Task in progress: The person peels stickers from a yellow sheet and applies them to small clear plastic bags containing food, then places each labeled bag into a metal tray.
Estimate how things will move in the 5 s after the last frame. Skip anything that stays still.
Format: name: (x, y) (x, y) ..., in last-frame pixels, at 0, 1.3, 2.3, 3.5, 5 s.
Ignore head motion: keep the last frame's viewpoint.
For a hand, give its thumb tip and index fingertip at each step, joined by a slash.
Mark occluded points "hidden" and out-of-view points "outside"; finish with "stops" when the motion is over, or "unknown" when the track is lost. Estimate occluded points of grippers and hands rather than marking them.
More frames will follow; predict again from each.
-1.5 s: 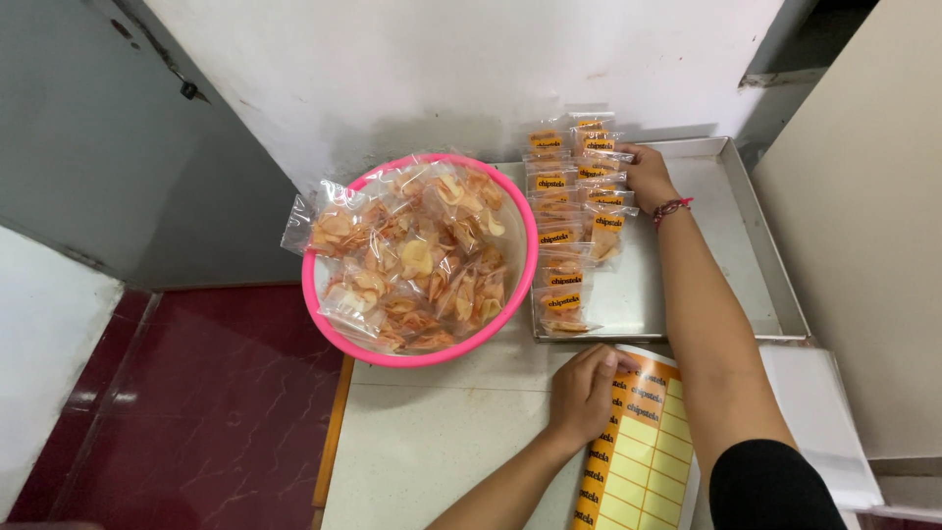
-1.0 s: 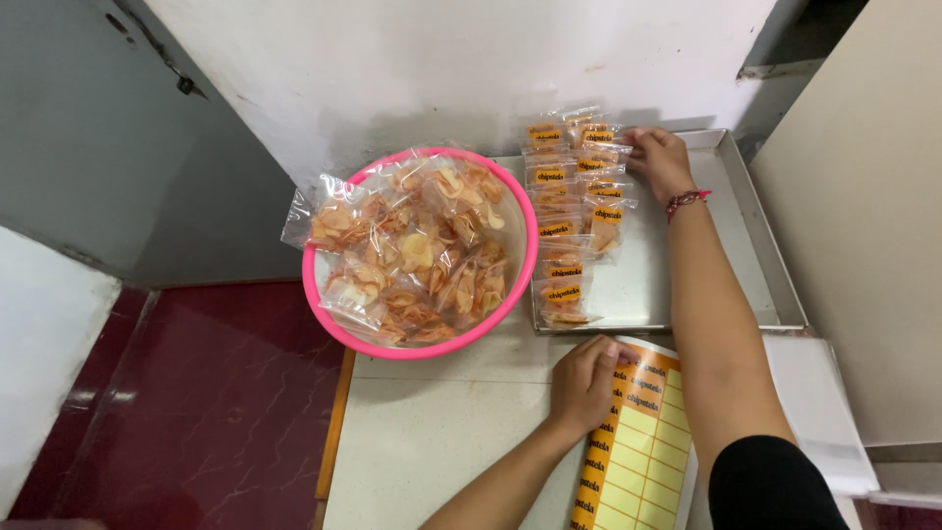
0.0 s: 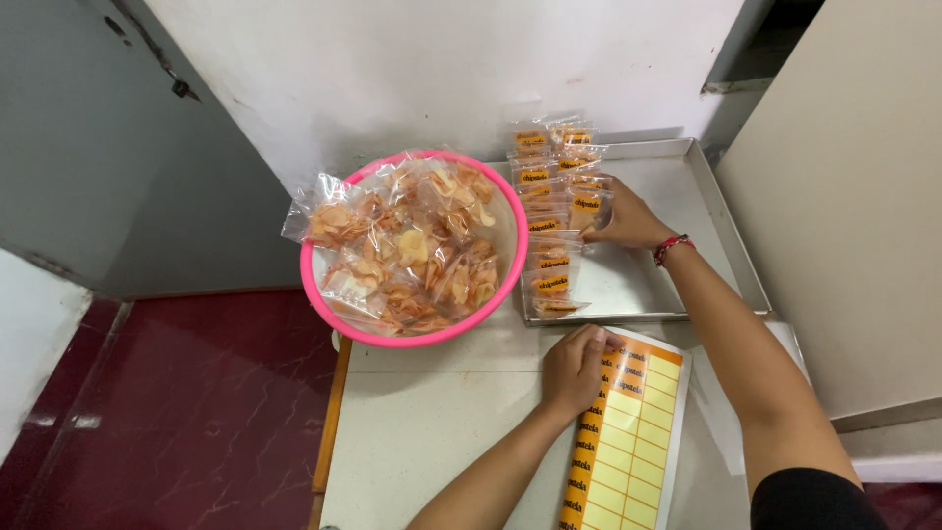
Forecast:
left hand: (592, 332)/(619, 351) (593, 329)/(618, 347) (595, 328)/(618, 347) (698, 312)/(678, 266) (650, 246)/(606, 217)
right hand: (572, 246)/(587, 178) (601, 218)/(588, 224) (580, 213)/(555, 224) (606, 208)/(608, 189) (586, 164)/(588, 147)

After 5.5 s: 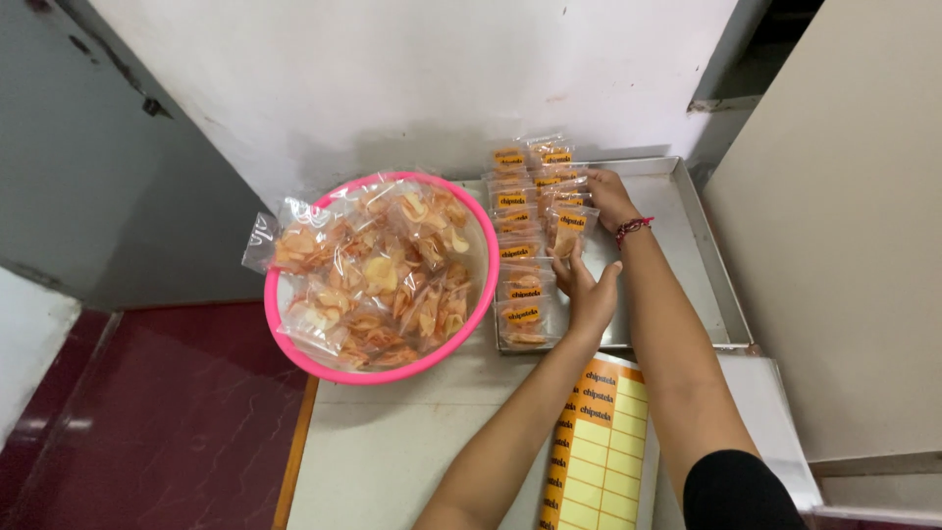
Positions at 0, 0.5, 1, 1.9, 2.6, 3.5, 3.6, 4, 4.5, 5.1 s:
left hand: (623, 266)/(582, 239) (621, 269)/(574, 234) (624, 271)/(569, 234) (622, 267)/(569, 243) stops
right hand: (571, 177)/(563, 173) (573, 178)/(566, 174) (581, 166)/(582, 159) (594, 148)/(568, 157) (623, 144)/(592, 152) (614, 140)/(591, 185) (614, 140)/(590, 184) (579, 168)/(576, 184) (602, 141)/(603, 160) (569, 174)/(569, 166)

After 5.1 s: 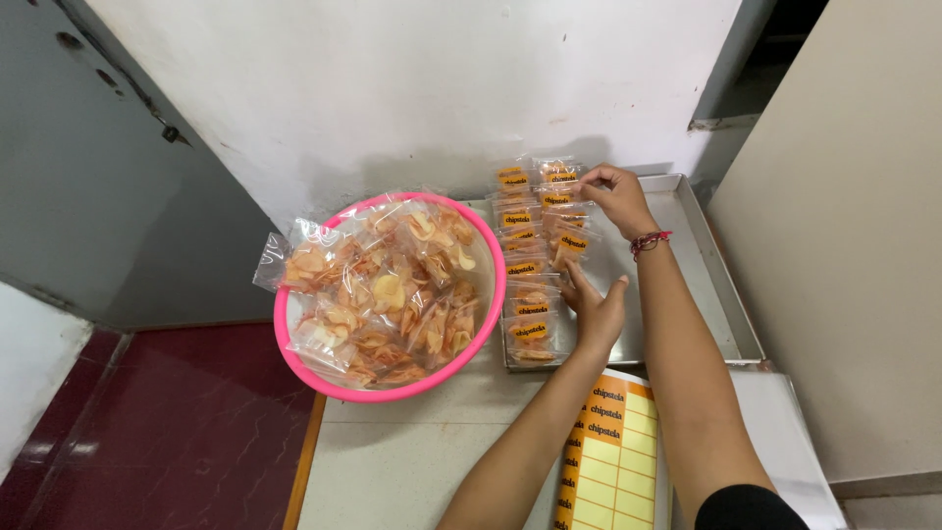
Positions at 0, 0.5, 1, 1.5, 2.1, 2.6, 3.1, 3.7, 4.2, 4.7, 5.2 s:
right hand: (570, 192)/(570, 184) (580, 185)/(575, 181) (607, 191)/(602, 198) (588, 214)/(587, 215) (598, 199)/(602, 198) (573, 218)/(574, 212) (583, 210)/(584, 199) (581, 202)/(576, 196) (595, 170)/(574, 181) (595, 169)/(580, 183) (584, 171)/(571, 186)

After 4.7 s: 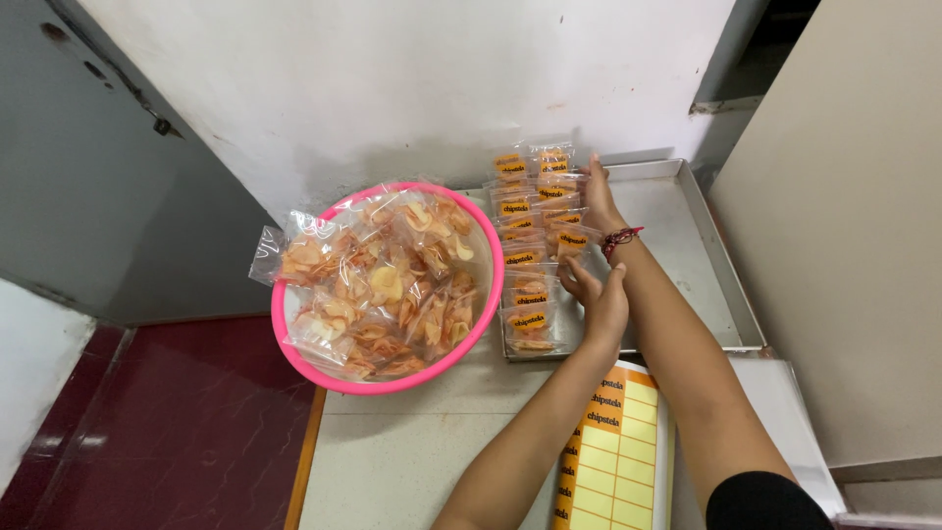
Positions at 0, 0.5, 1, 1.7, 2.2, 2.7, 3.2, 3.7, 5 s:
yellow sticker sheet: (612, 465) (612, 465) (612, 465) (612, 465) (611, 518) (598, 528) (579, 489) (585, 450) (632, 331)
orange chipstela sticker: (602, 420) (602, 420) (602, 420) (607, 424) (610, 428) (596, 435) (568, 405) (573, 368) (598, 306)
left hand: (627, 268)/(568, 258) (629, 267)/(573, 261) (623, 264)/(570, 257) (668, 275)/(626, 243) (587, 433)/(575, 397) (595, 500)/(552, 448) (566, 454)/(536, 413) (579, 427)/(542, 377) (639, 345)/(557, 252)
right hand: (596, 154)/(581, 170) (585, 156)/(571, 172) (596, 171)/(589, 180) (619, 200)/(615, 196) (611, 268)/(615, 252) (658, 469)/(638, 453) (634, 452)/(638, 434) (632, 437)/(643, 388) (648, 331)/(621, 315)

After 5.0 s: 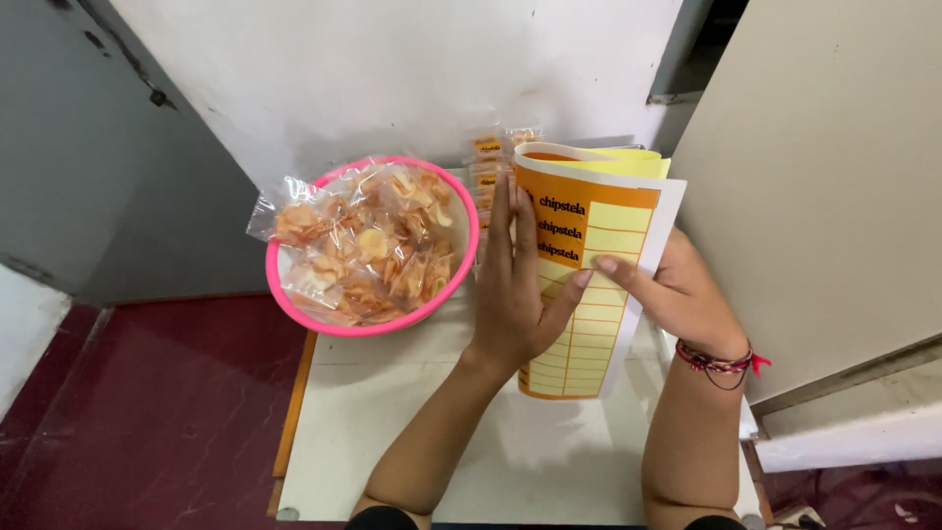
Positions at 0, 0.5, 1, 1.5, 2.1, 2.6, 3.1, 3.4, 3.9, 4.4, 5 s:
yellow sticker sheet: (586, 271) (580, 277) (577, 279) (570, 275) (570, 276) (573, 280) (573, 282) (572, 280) (567, 280) (572, 279) (620, 290)
orange chipstela sticker: (558, 252) (550, 254) (545, 261) (539, 258) (541, 258) (544, 255) (543, 257) (544, 257) (538, 256) (537, 252) (476, 236)
left hand: (586, 267)/(520, 186) (576, 269)/(531, 197) (561, 268)/(536, 200) (555, 267)/(535, 204) (565, 277)/(551, 244) (567, 275)/(551, 241) (562, 272)/(543, 240) (551, 268)/(535, 243) (540, 262)/(529, 249) (529, 260)/(526, 265) (470, 239)/(468, 242)
right hand: (594, 256)/(572, 244) (584, 266)/(569, 241) (576, 273)/(557, 250) (570, 269)/(549, 250) (571, 271)/(549, 257) (582, 264)/(559, 259) (581, 262)/(560, 256) (581, 261)/(563, 260) (579, 257)/(563, 259) (581, 250)/(571, 255) (632, 221)/(634, 207)

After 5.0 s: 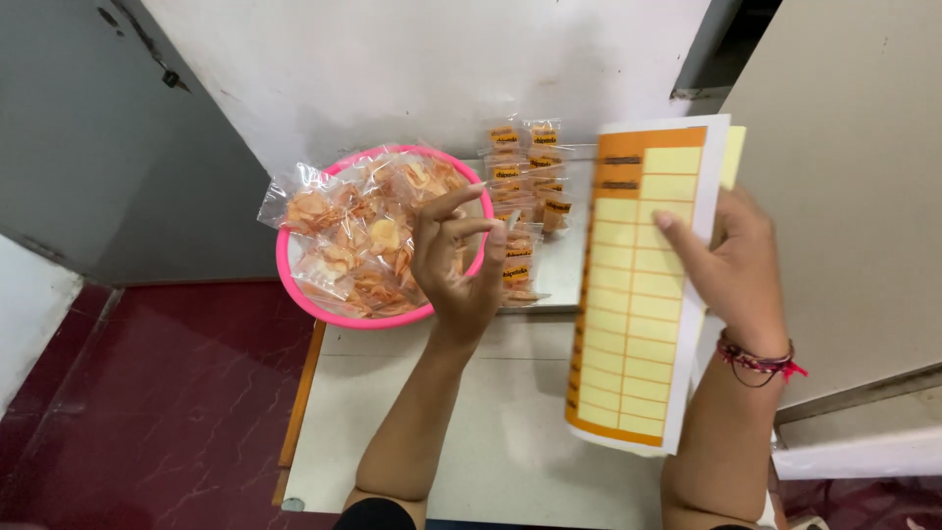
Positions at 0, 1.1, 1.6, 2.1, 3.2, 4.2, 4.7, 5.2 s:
yellow sticker sheet: (645, 286) (635, 310) stops
orange chipstela sticker: (497, 225) (557, 257) (557, 254) (637, 228) (601, 215) (593, 164) (596, 157) (608, 154)
unlabeled clear bag of chips: hidden hidden hidden (398, 205) (478, 220) (565, 270) (565, 278) (561, 270)
left hand: (496, 226)/(493, 230) (554, 284)/(573, 281) (550, 271)/(567, 269) (425, 229)/(399, 230) (453, 196)/(457, 199) (572, 242)/(568, 242) (567, 247)/(566, 243) (565, 237)/(568, 230)
right hand: (664, 213)/(665, 199) (584, 257)/(576, 265) (577, 250)/(575, 257) (644, 211)/(648, 228) (624, 225)/(626, 226) (580, 245)/(609, 175) (574, 245)/(607, 171) (581, 237)/(623, 173)

